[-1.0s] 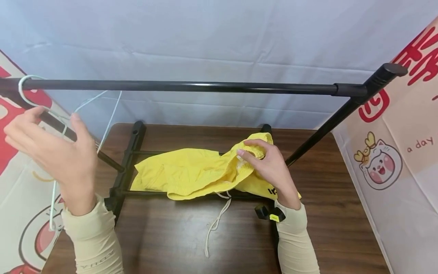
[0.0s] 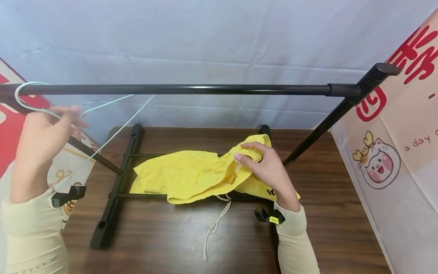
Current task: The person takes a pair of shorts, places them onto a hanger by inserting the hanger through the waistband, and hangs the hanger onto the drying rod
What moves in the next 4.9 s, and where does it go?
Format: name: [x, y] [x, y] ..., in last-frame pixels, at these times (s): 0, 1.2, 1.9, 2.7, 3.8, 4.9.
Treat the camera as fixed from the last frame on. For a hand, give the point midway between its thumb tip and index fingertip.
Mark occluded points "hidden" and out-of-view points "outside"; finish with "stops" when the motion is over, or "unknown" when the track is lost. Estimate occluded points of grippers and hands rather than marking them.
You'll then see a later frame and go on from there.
light blue hanger: [82, 135] hidden [132, 149] [195, 167] [230, 199] [226, 201]
right hand: [243, 151] [243, 152] [242, 154] [241, 156] [248, 153] [261, 155]

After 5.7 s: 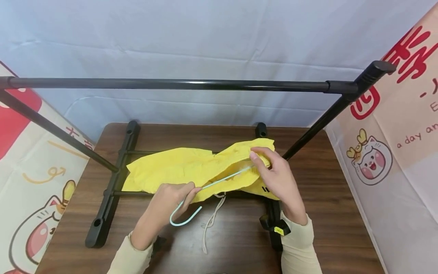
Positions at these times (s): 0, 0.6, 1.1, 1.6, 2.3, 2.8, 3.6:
yellow shorts: [202, 169] [199, 173] [196, 180] [203, 179] [202, 178] [205, 177] [206, 179]
light blue hanger: [205, 187] [183, 168] [193, 175] [201, 168] [218, 159] [224, 147] [252, 154]
left hand: [198, 195] [176, 179] [184, 183] [197, 169] [151, 154] [156, 158] [160, 152]
right hand: [256, 152] [266, 155] [243, 174] [245, 182] [269, 180] [268, 172] [274, 181]

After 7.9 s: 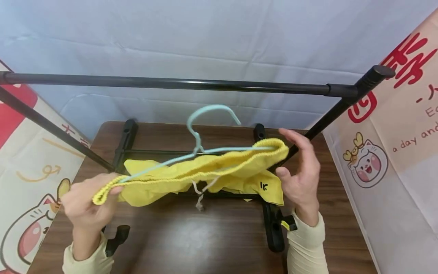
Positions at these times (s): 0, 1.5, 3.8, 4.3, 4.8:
yellow shorts: [195, 177] [194, 195] hidden hidden hidden
light blue hanger: [198, 152] [194, 183] hidden hidden hidden
left hand: [132, 186] [158, 216] unknown
right hand: [287, 149] [312, 135] [302, 134] stops

